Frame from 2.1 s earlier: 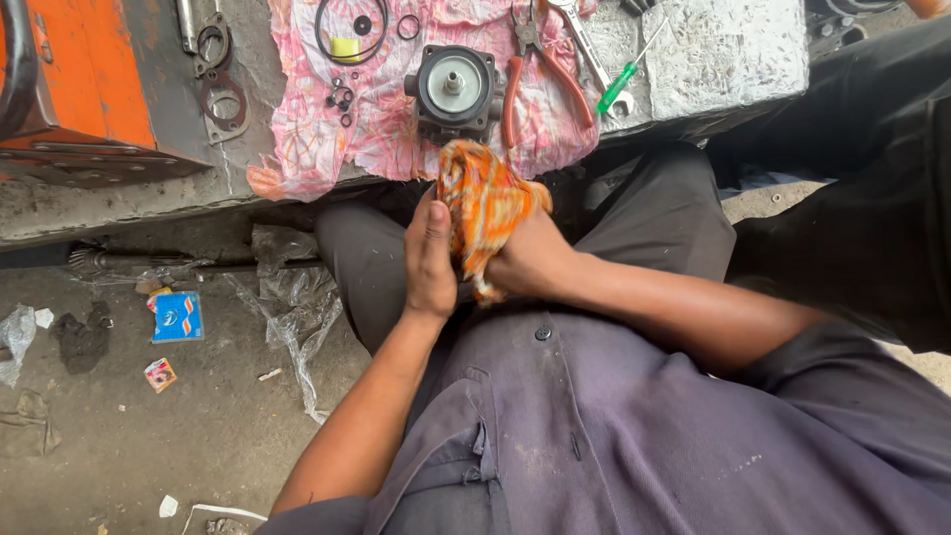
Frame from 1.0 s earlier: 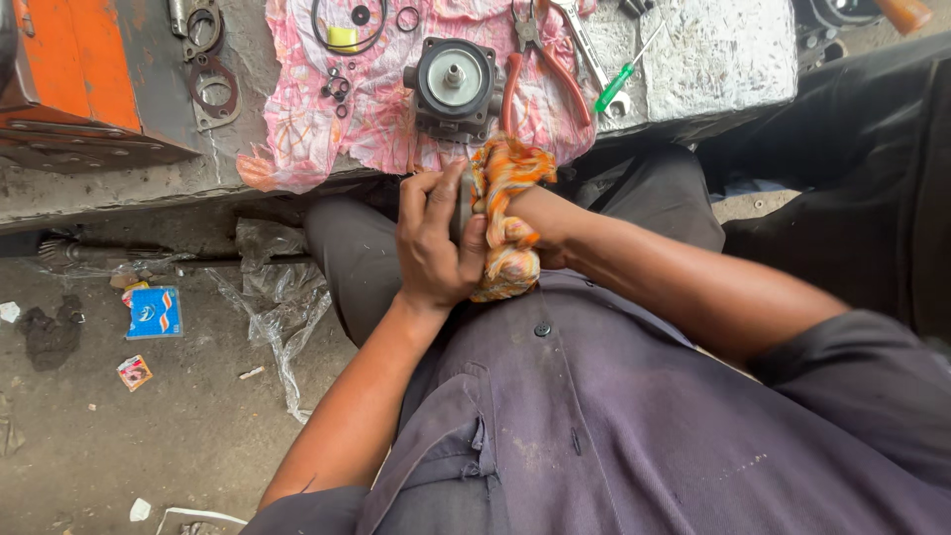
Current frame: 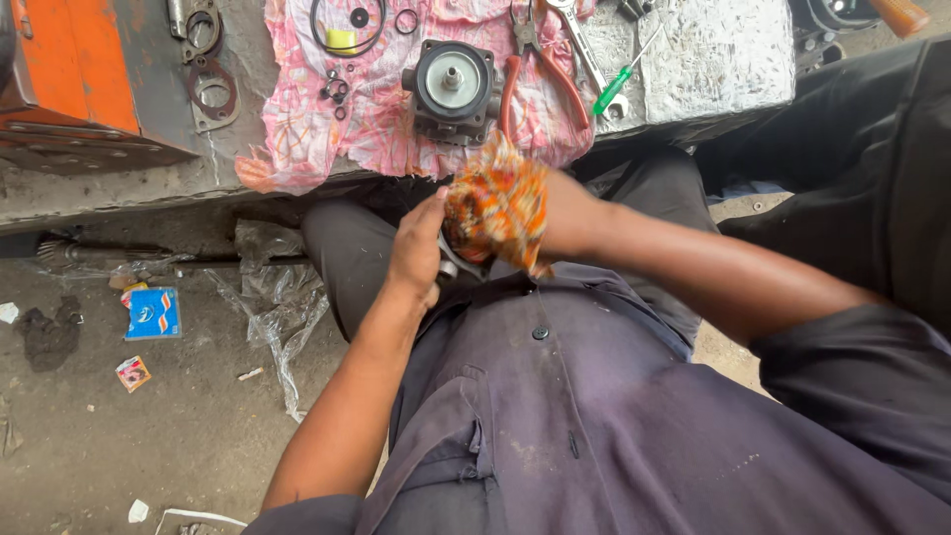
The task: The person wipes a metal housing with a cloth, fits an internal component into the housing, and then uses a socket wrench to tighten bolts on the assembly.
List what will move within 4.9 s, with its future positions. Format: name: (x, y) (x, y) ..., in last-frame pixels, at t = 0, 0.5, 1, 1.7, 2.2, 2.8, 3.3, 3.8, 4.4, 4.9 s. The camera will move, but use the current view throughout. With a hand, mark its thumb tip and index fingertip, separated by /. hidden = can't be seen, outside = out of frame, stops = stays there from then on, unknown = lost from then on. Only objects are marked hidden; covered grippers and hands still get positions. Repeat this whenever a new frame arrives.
orange patterned cloth: (499, 205) (561, 210) (594, 217) outside (479, 28) stops
grey metal housing cover: (459, 250) (427, 184) (433, 78) (404, 218) (413, 231) (420, 233) (479, 225) (487, 232) (495, 231) (500, 234)
small yellow grease sachet: hidden outside outside outside outside outside (576, 157) (555, 202) (541, 216) (536, 218)
left hand: (439, 189)/(467, 187) (371, 156)/(420, 147) (387, 66)/(430, 35) (355, 197)/(401, 188) (365, 211)/(409, 207) (371, 213)/(415, 207) (434, 195)/(480, 194) (445, 203)/(489, 200) (461, 204)/(501, 205) (468, 208)/(506, 212)
right hand: (486, 239)/(475, 220) (536, 206)/(522, 194) (573, 198)/(553, 183) outside outside outside (580, 166)/(571, 158) (549, 214)/(538, 213) stops

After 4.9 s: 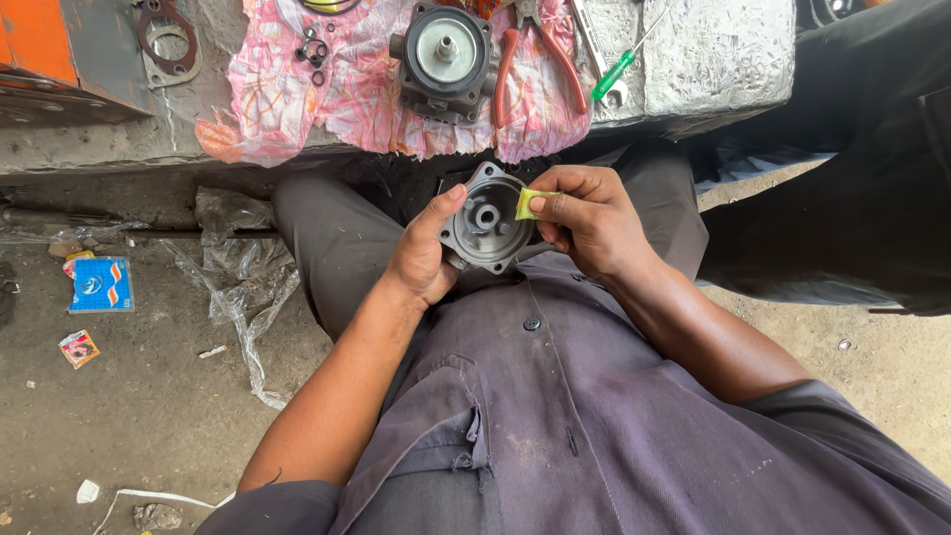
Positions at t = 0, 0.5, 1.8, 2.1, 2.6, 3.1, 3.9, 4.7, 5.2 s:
grey metal housing cover: (487, 218) (485, 216) (489, 209) (492, 210) (491, 213) (488, 214) (481, 211) (472, 202) (473, 197)
small yellow grease sachet: (532, 205) (520, 202) (517, 198) (520, 199) (515, 206) (517, 207) (529, 205) (514, 219) hidden
left hand: (455, 189)/(494, 195) (453, 187)/(494, 195) (462, 180)/(495, 187) (464, 179)/(497, 187) (466, 181)/(497, 192) (461, 182)/(492, 192) (458, 181)/(489, 188) (448, 170)/(472, 182) (442, 159)/(470, 176)
right hand: (534, 199)/(525, 204) (524, 205)/(520, 216) (518, 195)/(513, 204) (523, 194)/(520, 204) (524, 199)/(514, 204) (516, 200)/(507, 205) (528, 204)/(521, 204) (524, 228)/(490, 195) (515, 230)/(469, 182)

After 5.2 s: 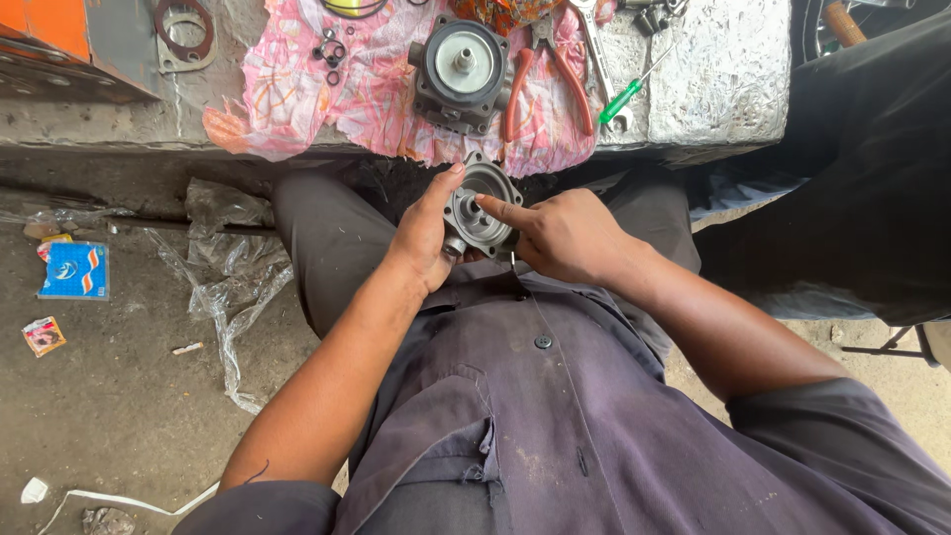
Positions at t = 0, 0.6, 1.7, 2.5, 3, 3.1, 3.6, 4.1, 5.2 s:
grey metal housing cover: (480, 207) (480, 214) (500, 193) (490, 201) (468, 211) (462, 207) (463, 198) (459, 186) (494, 220)
small yellow grease sachet: hidden hidden (536, 230) (550, 183) (558, 154) (603, 91) (594, 63) stops
left hand: (454, 167)/(479, 187) (462, 171)/(482, 194) (480, 178)/(483, 174) (486, 180)/(480, 191) (449, 178)/(467, 198) (439, 177)/(459, 196) (425, 164)/(461, 173) (420, 163)/(451, 161) (502, 255)/(496, 147)
right hand: (520, 242)/(479, 192) (527, 242)/(482, 212) (534, 237)/(497, 189) (514, 242)/(493, 190) (563, 167)/(555, 132) (597, 100)/(600, 78) (603, 61)/(611, 40) (537, 199)/(500, 155) (496, 208)/(488, 157)

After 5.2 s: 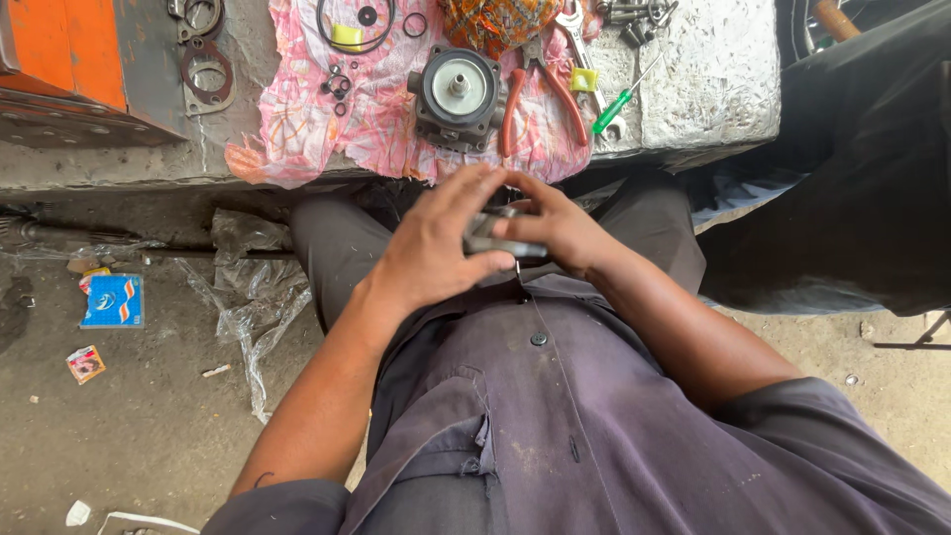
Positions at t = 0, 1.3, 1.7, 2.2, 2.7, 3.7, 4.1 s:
grey metal housing cover: (501, 232) (459, 74) (460, 75) (460, 80) stops
left hand: (510, 265)/(499, 164) (453, 210)/(436, 188) (460, 205)/(442, 183) (470, 182)/(445, 150) (460, 162)/(405, 105) (480, 132)/(410, 81) (485, 128)/(412, 82)
right hand: (502, 221)/(493, 173) (462, 96)/(471, 31) (461, 97)/(470, 32) (467, 109)/(470, 37) (462, 111)/(465, 37) (462, 116)/(481, 69) (466, 117)/(481, 64)

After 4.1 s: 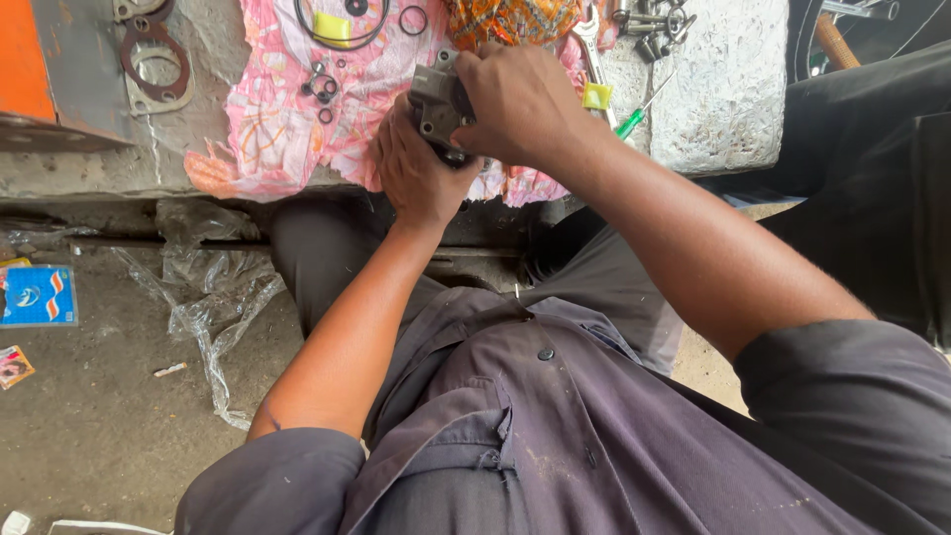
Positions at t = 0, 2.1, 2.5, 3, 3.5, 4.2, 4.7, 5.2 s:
grey metal housing cover: (450, 101) (449, 109) (452, 110) (452, 120) (450, 125) (458, 101) (447, 80) (447, 80)
left hand: (480, 144)/(400, 94) (474, 149)/(399, 94) (476, 147)/(408, 99) (481, 151)/(406, 96) (482, 147)/(412, 101) (462, 132)/(406, 99) (460, 160)/(378, 74) (468, 160)/(388, 77)
right hand: (461, 140)/(480, 83) (364, 30)/outside (402, 114)/(423, 52) (416, 118)/(426, 81) (417, 122)/(421, 82) (438, 140)/(474, 60) (638, 47)/(647, 30) (639, 40)/(638, 27)

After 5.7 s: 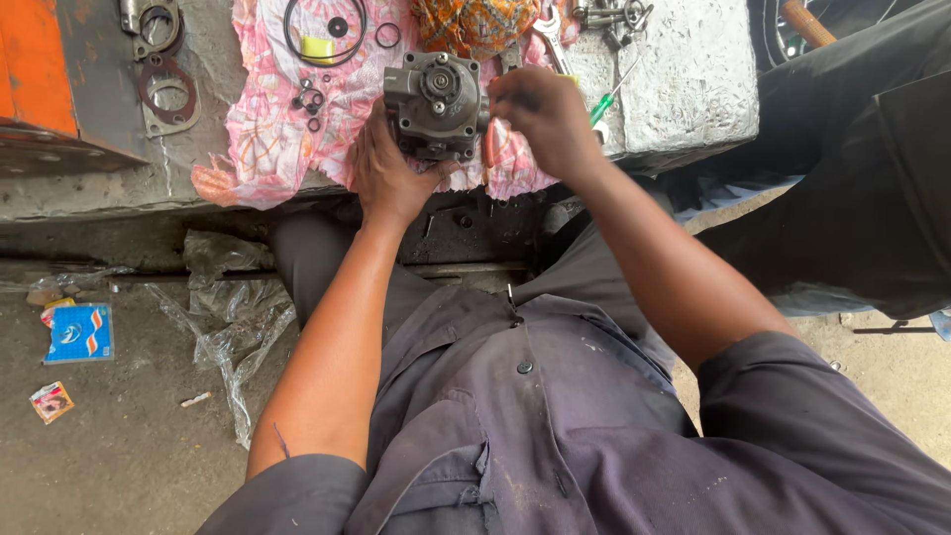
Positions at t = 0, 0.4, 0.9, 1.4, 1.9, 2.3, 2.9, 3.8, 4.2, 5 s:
dark steel bolt: (498, 104) (464, 124) (464, 134) hidden hidden hidden hidden hidden hidden hidden
right hand: (502, 106)/(499, 94) (472, 125)/(463, 113) (471, 126)/(461, 120) (454, 130)/(475, 121) (458, 130)/(475, 121) (451, 128)/(478, 124) (461, 132)/(475, 117) (465, 127)/(470, 117) (446, 126)/(473, 130) (457, 130)/(472, 123)

